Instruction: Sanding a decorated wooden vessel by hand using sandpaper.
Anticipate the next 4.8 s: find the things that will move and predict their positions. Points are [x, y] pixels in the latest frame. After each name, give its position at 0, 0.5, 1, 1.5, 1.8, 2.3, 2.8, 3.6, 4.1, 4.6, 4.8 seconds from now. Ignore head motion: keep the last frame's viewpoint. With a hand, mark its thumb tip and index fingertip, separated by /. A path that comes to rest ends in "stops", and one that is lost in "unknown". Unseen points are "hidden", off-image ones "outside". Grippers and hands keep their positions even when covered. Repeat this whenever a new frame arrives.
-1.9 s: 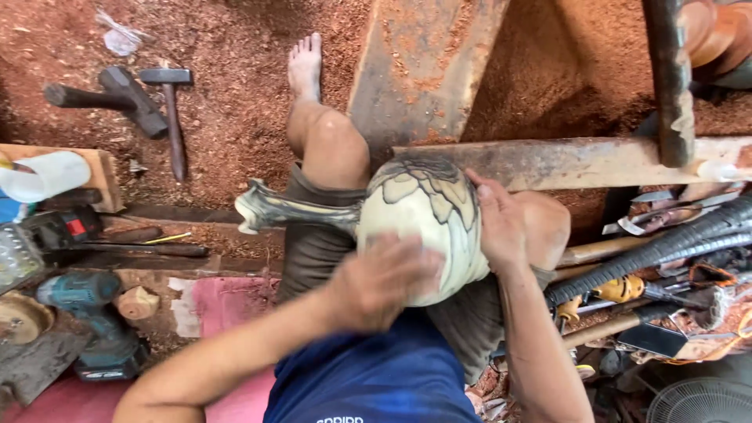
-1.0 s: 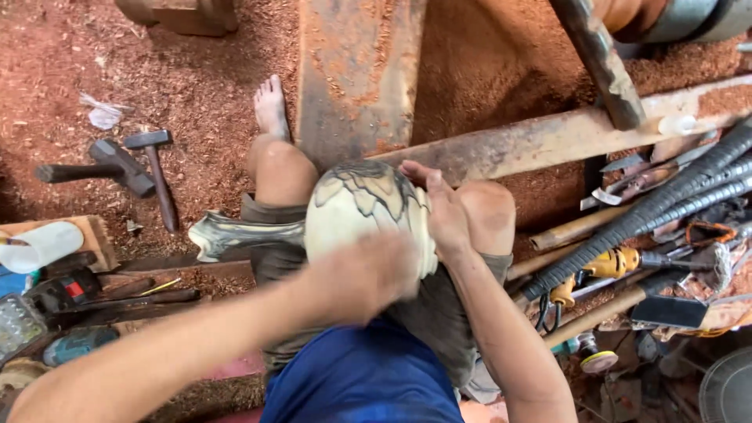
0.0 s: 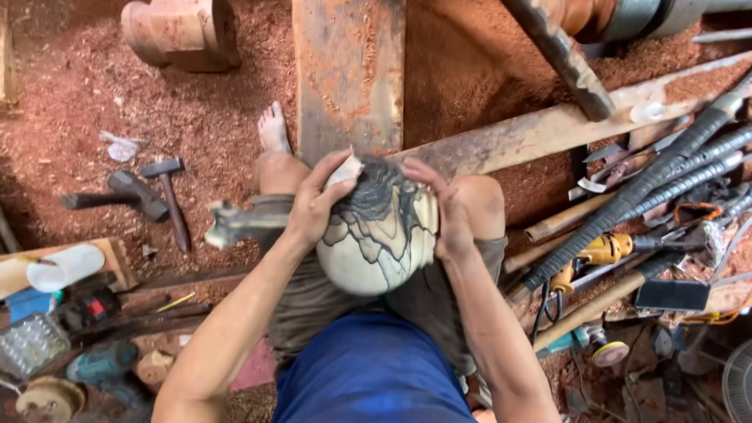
cream and black long-necked wooden vase: [370, 226] [361, 219] [356, 216] [359, 220] [356, 216] [363, 219] [358, 216] [358, 224] [359, 220] [358, 216] [360, 228]
small piece of sandpaper: [344, 173] [344, 265] [350, 213] [361, 178] [356, 213] [361, 170] [358, 227] [329, 195] [325, 243] [354, 251] [367, 166]
left hand: [345, 182]/[351, 159] [363, 279]/[360, 260] [373, 249]/[373, 234] [372, 199]/[372, 186] [372, 227]/[375, 218] [374, 196]/[369, 184] [375, 246]/[371, 236] [345, 213]/[342, 187] [338, 258]/[341, 245] [360, 269]/[374, 254] [360, 174]/[372, 168]
right hand: [452, 187]/[408, 177] [394, 174]/[395, 156] [395, 176]/[393, 160] [401, 176]/[395, 163] [403, 171]/[399, 161] [404, 169]/[399, 164] [399, 172]/[393, 161] [402, 175]/[396, 165] [405, 176]/[398, 166] [407, 180]/[401, 167] [405, 184]/[400, 172]

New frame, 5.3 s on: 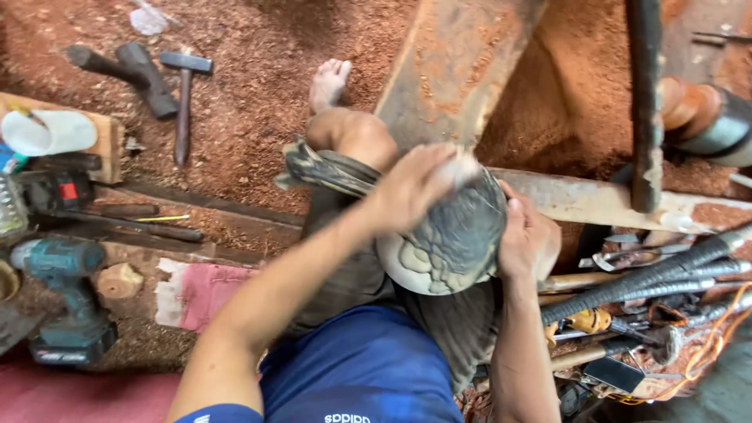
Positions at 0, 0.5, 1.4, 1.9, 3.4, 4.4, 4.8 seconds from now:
cream and black long-necked wooden vase: [437, 223] [441, 222] [457, 218] [468, 213] [437, 235] [425, 237] [423, 236]
small piece of sandpaper: [458, 170] [485, 159] [487, 218] hidden [493, 224] [469, 226] [475, 218]
left hand: [448, 189]/[463, 162] [492, 172]/[472, 166] [479, 239]/[492, 207] [450, 314]/[477, 285] [467, 194]/[476, 186] [462, 186]/[470, 182] [463, 183]/[469, 184]
right hand: [514, 198]/[507, 181] [516, 202]/[512, 184] [512, 212]/[506, 192] [543, 208]/[504, 189] [494, 230]/[496, 220] [460, 241]/[465, 236] [466, 240]/[469, 233]

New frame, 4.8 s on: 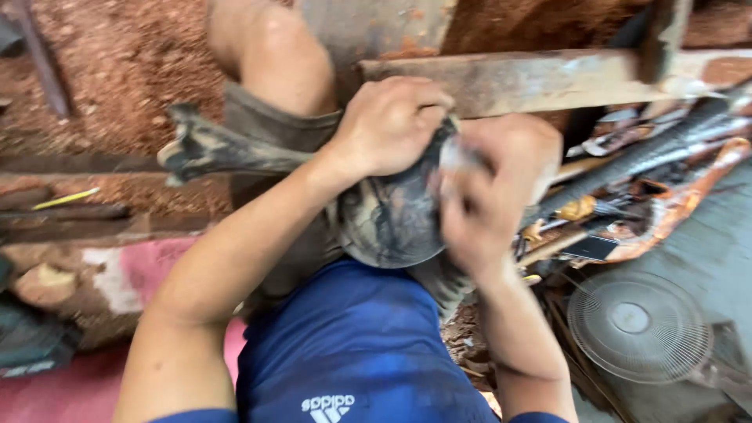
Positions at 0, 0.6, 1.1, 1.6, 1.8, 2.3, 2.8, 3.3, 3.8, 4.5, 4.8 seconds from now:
cream and black long-necked wooden vase: [394, 188] [403, 188] [406, 187] [414, 184] [414, 186] [412, 189] [422, 190] [414, 191] [420, 191] [416, 174] [416, 172]
small piece of sandpaper: [458, 162] [459, 179] [462, 181] [476, 175] [478, 174] [457, 150] [427, 238] [446, 208] [496, 111] [346, 62] [305, 77]
left hand: [439, 112]/[447, 108] [443, 113]/[451, 111] [445, 110]/[452, 107] [440, 103]/[451, 99] [444, 106]/[452, 101] [403, 64]/[418, 78] [410, 62]/[424, 90] [417, 82]/[431, 96] [424, 87]/[437, 95] [326, 81]/[336, 55] [299, 94]/[298, 97]
right hand: [449, 190]/[452, 184] [440, 187]/[449, 185] [440, 197]/[453, 184] [459, 186]/[473, 175] [456, 180]/[471, 164] [434, 160]/[448, 115] [417, 237]/[421, 218] [430, 207]/[442, 189] [493, 113]/[500, 106] [464, 139]/[489, 84] [374, 279]/[355, 245]

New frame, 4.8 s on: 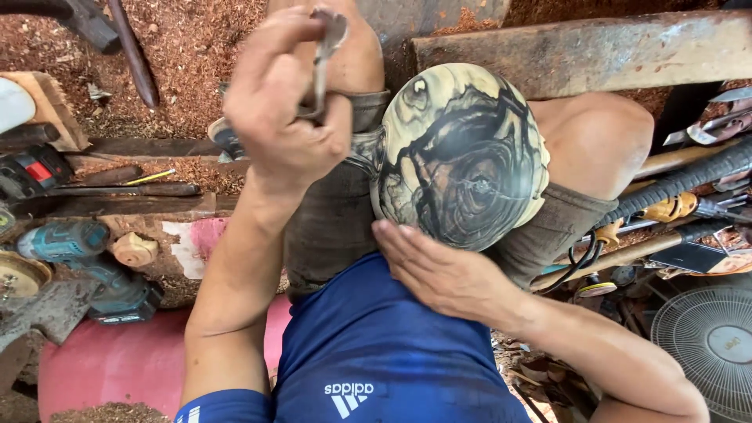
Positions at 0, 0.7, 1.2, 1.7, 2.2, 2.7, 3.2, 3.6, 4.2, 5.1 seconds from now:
cream and black long-necked wooden vase: [452, 159] [460, 165] [484, 161] [484, 185] [489, 189] [447, 185] [486, 190] [485, 145] [486, 139] [509, 141]
small piece of sandpaper: [325, 59] [401, 70] [475, 282] [460, 275] [443, 268] [440, 80] [445, 92] [470, 92] [482, 232] [527, 241]
left hand: [319, 77]/[318, 81] [399, 79]/[408, 36] [459, 291]/[480, 253] [498, 325]/[518, 267] [489, 297]/[520, 257] [439, 88]/[419, 80] [459, 107]/[472, 53] [471, 102]/[481, 33] [494, 225]/[483, 156] [536, 225]/[563, 184]
right hand: [402, 271]/[382, 235] [533, 125]/[516, 94] [593, 115]/[572, 63] [610, 115]/[577, 62] [608, 105]/[590, 53] [568, 126]/[584, 88] [606, 220]/[625, 112] [535, 128]/[583, 62] [600, 124]/[601, 85] [611, 120]/[624, 77]

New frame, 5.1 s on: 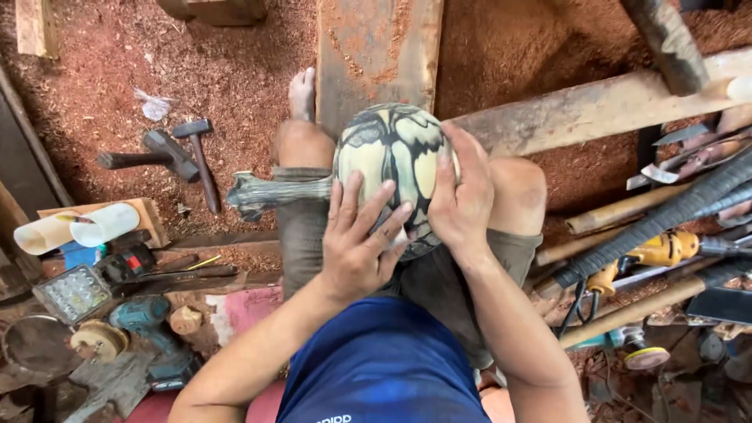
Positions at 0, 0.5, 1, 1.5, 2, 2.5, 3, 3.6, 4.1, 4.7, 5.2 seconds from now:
cream and black long-necked wooden vase: [388, 179] [397, 173] [388, 175] [399, 180] [425, 185] [364, 177] [326, 165] [334, 163] [339, 168] [340, 160] [366, 178]
small piece of sandpaper: [397, 235] [387, 229] [378, 223] [369, 217] [281, 234] [205, 248] [217, 193] [239, 198] [244, 194] [255, 189] [209, 229]
left hand: [406, 226]/[403, 193] [420, 260]/[443, 221] [447, 221]/[451, 176] [394, 215]/[381, 155] [425, 187]/[416, 143] [282, 244]/[267, 230] [310, 176]/[309, 148] [290, 162]/[277, 143] [278, 161]/[265, 145] [294, 166]/[294, 148] [281, 216]/[276, 190]
right hand: [446, 154]/[447, 128] [459, 127]/[449, 106] [461, 131]/[447, 114] [463, 141]/[450, 131] [485, 136]/[467, 133] [395, 154]/[403, 120] [321, 178]/[338, 142] [337, 162]/[343, 136] [339, 164]/[347, 137] [343, 160]/[343, 134] [382, 166]/[375, 144]

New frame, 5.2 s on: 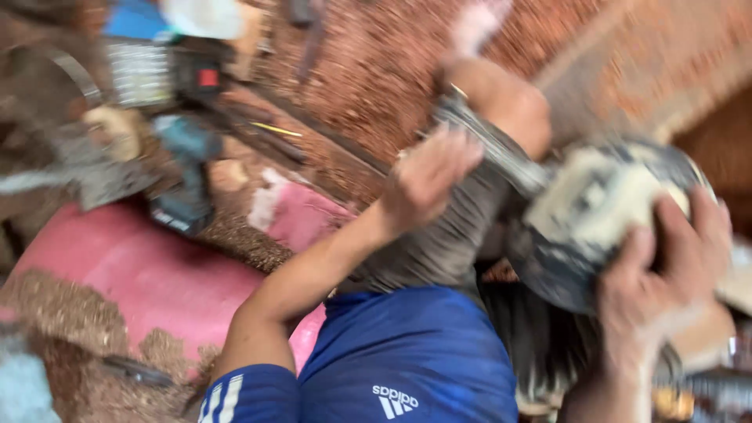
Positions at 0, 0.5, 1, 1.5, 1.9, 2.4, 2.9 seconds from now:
cream and black long-necked wooden vase: [599, 221] [542, 252] [577, 250] [645, 305] [637, 305] [637, 255] [669, 283]
small piece of sandpaper: [423, 153] [263, 220] [239, 213] [239, 213] [239, 213] [239, 213] hidden
left hand: [444, 168]/[479, 145] [294, 224]/[289, 206] [327, 211]/[320, 199] [324, 218]/[317, 200] [367, 237]/[359, 217] [580, 275]/[593, 171] [607, 290]/[586, 210]
right hand: [642, 232]/[660, 208] [422, 201]/[444, 153] [502, 159]/[537, 123] [718, 337]/outside [696, 343]/[736, 363] [677, 350]/[694, 358] outside/[751, 399]

